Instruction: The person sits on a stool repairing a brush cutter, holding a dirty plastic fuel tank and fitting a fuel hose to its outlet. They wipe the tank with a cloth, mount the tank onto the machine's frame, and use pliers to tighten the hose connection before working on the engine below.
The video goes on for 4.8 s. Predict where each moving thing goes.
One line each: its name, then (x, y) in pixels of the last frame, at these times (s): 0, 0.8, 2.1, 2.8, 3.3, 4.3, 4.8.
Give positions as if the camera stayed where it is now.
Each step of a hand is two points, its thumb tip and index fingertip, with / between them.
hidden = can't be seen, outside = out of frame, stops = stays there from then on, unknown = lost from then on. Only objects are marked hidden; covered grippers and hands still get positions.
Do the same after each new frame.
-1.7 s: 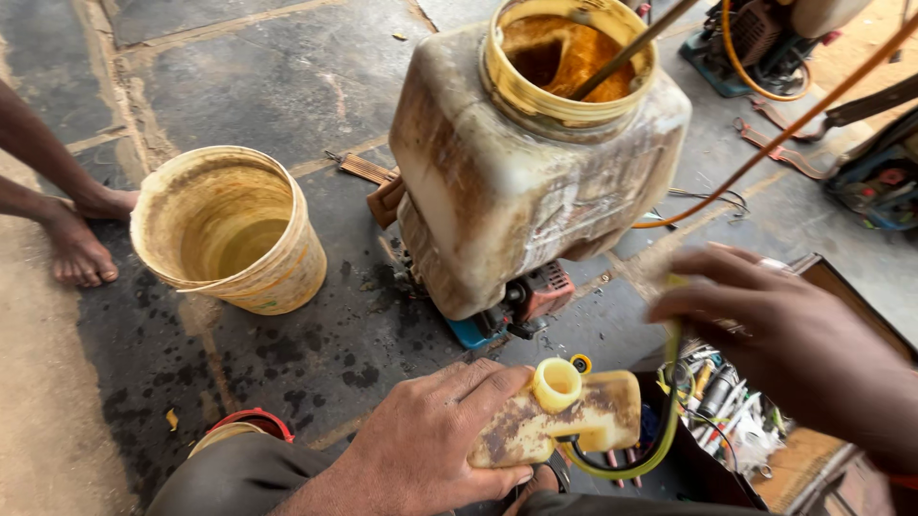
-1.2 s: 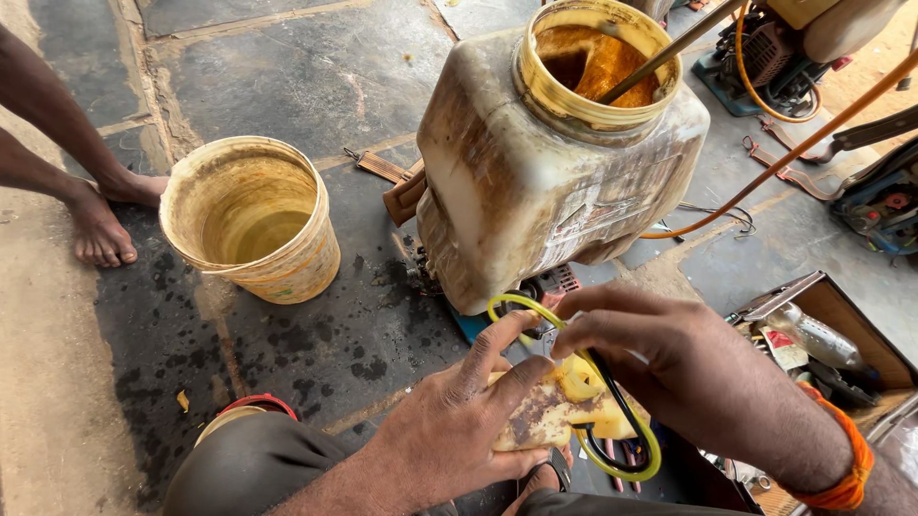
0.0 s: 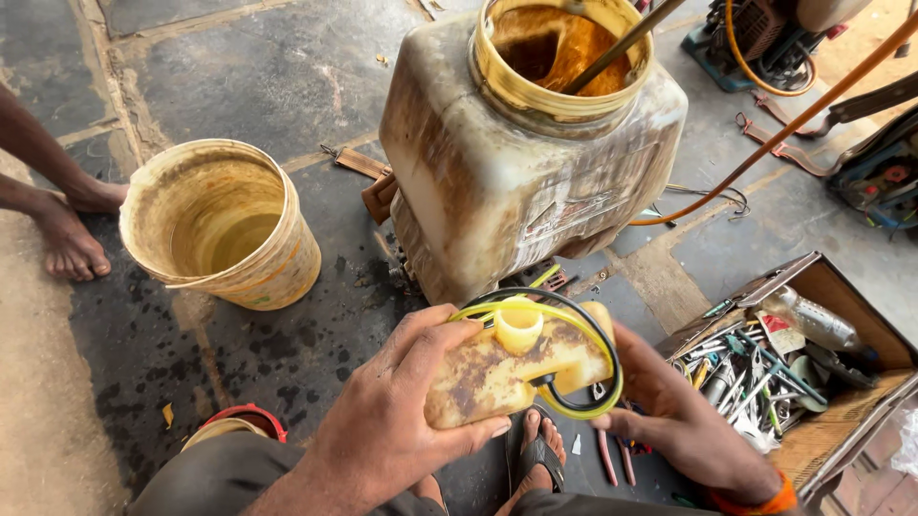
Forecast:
small yellow plastic fuel tank: (516, 365) (550, 394) (477, 327) (483, 321) (460, 316) (467, 317) (474, 320)
yellow and black fuel hoses: (585, 318) (623, 349) (537, 276) (549, 262) (518, 250) (520, 260) (528, 265)
brown, red and blue cloth: hidden hidden (624, 416) (512, 373) (590, 355) (508, 364) (539, 382)
left hand: (495, 428)/(467, 323) (534, 459)/(489, 335) (479, 379)/(424, 289) (497, 370)/(426, 285) (470, 362)/(397, 283) (483, 370)/(409, 294) (491, 371)/(417, 295)
right hand: (597, 422)/(586, 322) (622, 424)/(596, 345) (599, 413)/(642, 412) (537, 340)/(505, 319) (617, 350)/(581, 325) (501, 380)/(502, 351) (553, 368)/(567, 356)

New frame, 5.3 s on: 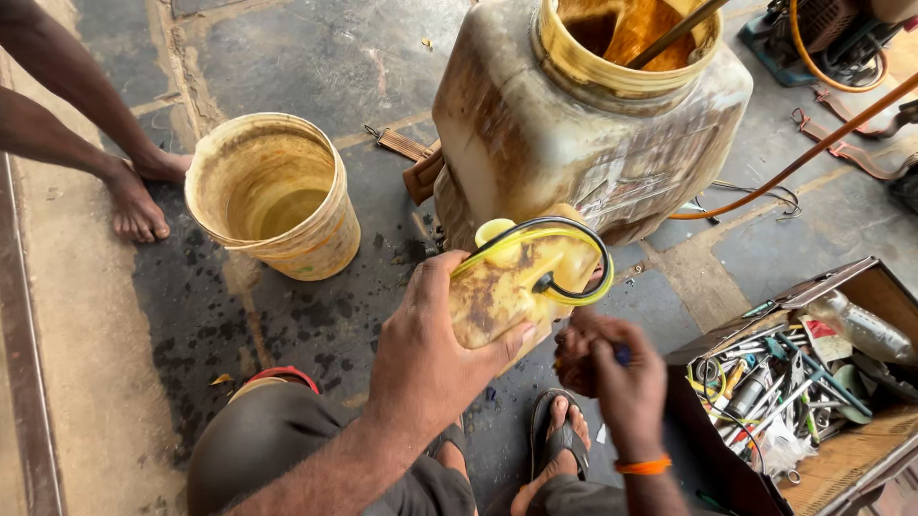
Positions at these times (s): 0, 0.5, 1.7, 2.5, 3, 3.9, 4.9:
small yellow plastic fuel tank: (516, 284) (518, 280) (518, 284) (514, 284) (527, 292) (513, 286) (537, 291)
yellow and black fuel hoses: (574, 228) (571, 230) (568, 239) (573, 231) (593, 232) (577, 222) (602, 240)
brown, red and blue cloth: (585, 358) (562, 337) (531, 374) (652, 400) (602, 345) (538, 405) (540, 418)
left hand: (527, 330)/(462, 255) (537, 329)/(466, 254) (531, 331)/(468, 257) (523, 329)/(466, 256) (539, 334)/(472, 260) (527, 326)/(457, 252) (548, 342)/(484, 263)
right hand: (593, 333)/(590, 322) (547, 333)/(555, 301) (544, 343)/(551, 309) (675, 336)/(664, 344) (635, 342)/(616, 319) (556, 366)/(536, 366) (555, 378)/(517, 370)

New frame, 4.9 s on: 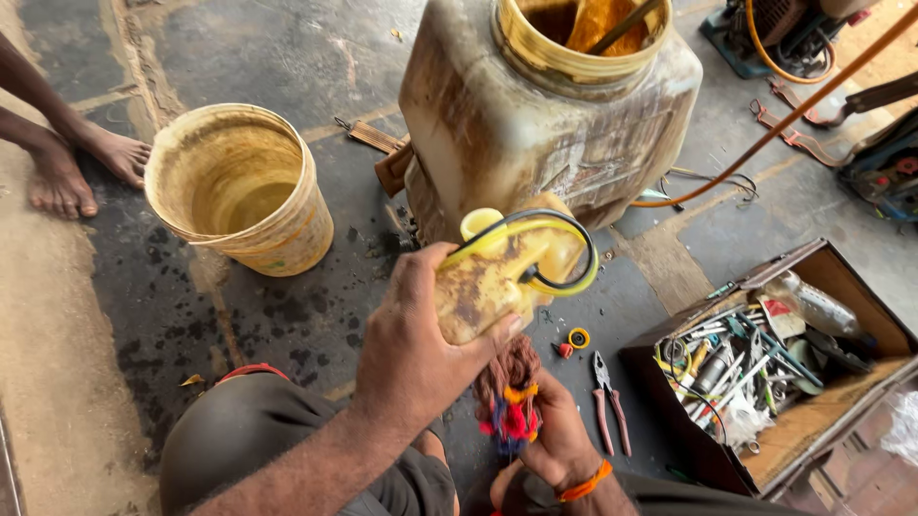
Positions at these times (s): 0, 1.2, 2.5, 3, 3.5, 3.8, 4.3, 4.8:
small yellow plastic fuel tank: (502, 272) (487, 273) (579, 289) (650, 339) (666, 350) (741, 357) (846, 356) (835, 311)
yellow and black fuel hoses: (562, 221) (556, 220) (648, 238) (705, 246) (482, 332) (509, 346) (581, 385) (610, 419)
brown, red and blue cloth: (511, 398) (521, 351) (627, 417) stops
left hand: (514, 322)/(450, 247) (504, 319)/(438, 243) (603, 346)/(524, 271) (638, 327)/(594, 309) (509, 261)/(488, 231) (641, 280)/(676, 261) (714, 276)/(751, 239) (650, 304)/(679, 298)
right hand: (525, 360)/(489, 355) (566, 332)/(527, 321) (505, 372)/(616, 335) (579, 387)/(677, 347) (679, 425)/(699, 347) (792, 441)/(748, 344) outside/(891, 322) (905, 387)/(842, 286)

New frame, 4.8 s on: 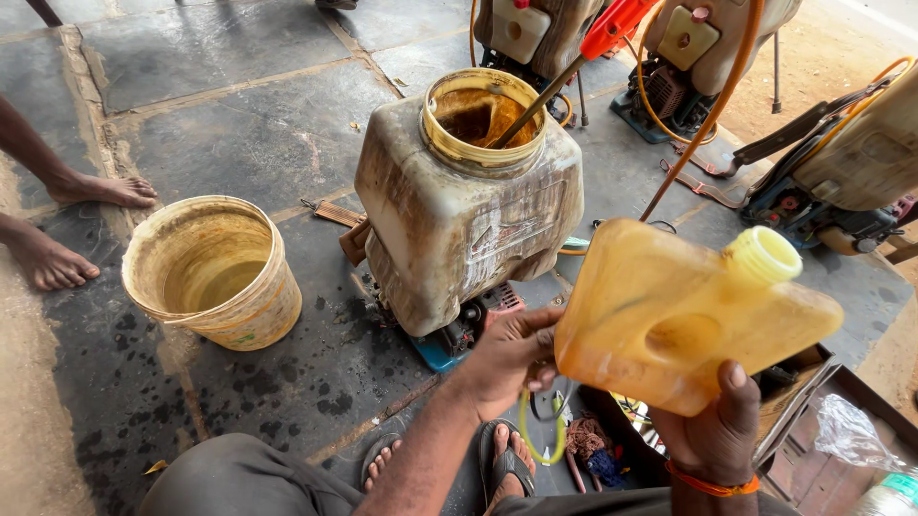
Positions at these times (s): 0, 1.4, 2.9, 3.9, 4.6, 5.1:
small yellow plastic fuel tank: (688, 318) (514, 300) (508, 297) (511, 297) (500, 303) (519, 317)
left hand: (560, 329)/(585, 322) (496, 338)/(476, 324) (494, 333)/(476, 326) (502, 332)/(487, 334) (501, 336)/(482, 336) (482, 349)/(474, 343)
right hand: (734, 366)/(695, 300) (532, 301)/(535, 274) (520, 424)/(514, 411) (515, 310)/(518, 308) (515, 305)/(537, 262) (522, 305)/(537, 269)

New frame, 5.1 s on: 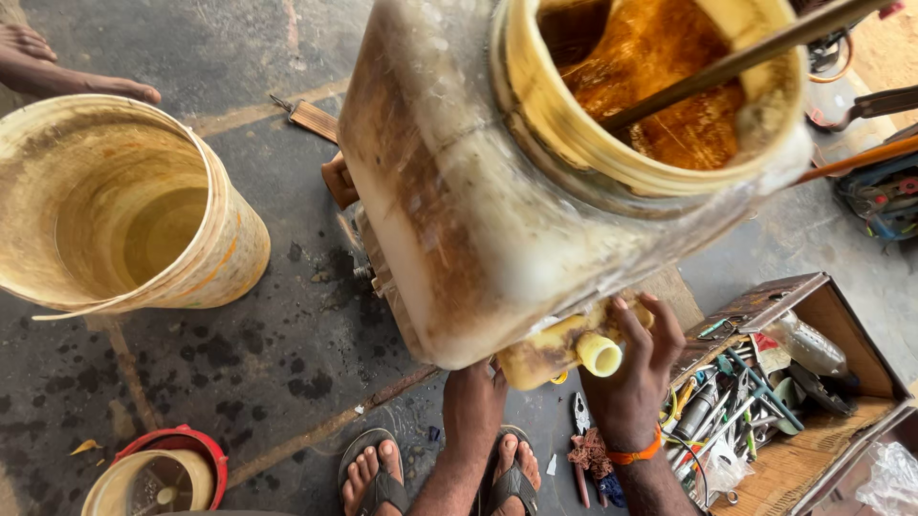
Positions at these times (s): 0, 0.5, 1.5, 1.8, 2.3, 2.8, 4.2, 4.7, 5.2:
small yellow plastic fuel tank: (567, 344) (571, 342) (559, 325) (557, 320) (561, 315) (562, 314) (560, 312) (532, 311) (531, 307)
left hand: (504, 363)/(494, 350) (508, 365)/(496, 355) (517, 355)/(499, 333) (521, 354)/(501, 327) (521, 354)/(498, 331) (518, 353)/(495, 332) (517, 355)/(492, 334) (511, 334)/(499, 315) (517, 343)/(501, 321)
right hand: (578, 338)/(619, 303) (581, 337)/(645, 309) (566, 341)/(562, 344) (558, 341)/(559, 328) (567, 337)/(557, 349) (565, 335)/(560, 345) (563, 338)/(550, 344) (558, 324)/(545, 322) (548, 319)/(550, 322)

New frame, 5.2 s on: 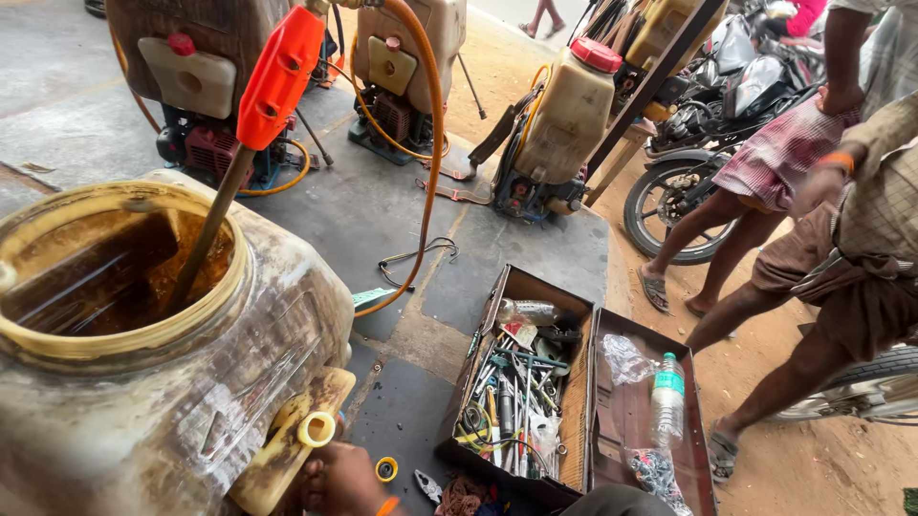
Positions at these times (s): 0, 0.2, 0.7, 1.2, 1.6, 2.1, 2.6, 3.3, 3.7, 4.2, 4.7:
small yellow plastic fuel tank: (293, 439) (296, 438) (316, 429) (316, 429) (318, 429) (317, 427) (314, 429) (304, 431) (298, 427) stops
yellow and black fuel hoses: hidden hidden hidden hidden hidden hidden hidden outside outside (316, 507) outside
pink-handled pliers: (429, 487) (429, 487) (429, 487) (429, 487) (429, 487) (429, 487) (429, 487) (429, 487) (434, 503) (418, 514) (432, 480)
left hand: (303, 478)/(283, 470) (313, 470)/(292, 462) (302, 467)/(277, 462) (300, 483)/(274, 482) (296, 486)/(274, 483) (297, 486)/(272, 487) (298, 489)/(268, 484) (269, 503)/(269, 491) (270, 497)/(271, 492) (298, 483)/(258, 483) (296, 481)/(279, 469)
right hand: (307, 438)/(308, 440) (309, 441)/(302, 447) (331, 444)/(336, 449) (330, 438)/(331, 444) (332, 439)/(329, 450) (329, 437)/(326, 445) (327, 438)/(324, 446) (442, 513)/(464, 491) (456, 510)/(453, 487) (417, 504)/outside (416, 488)/(414, 497)

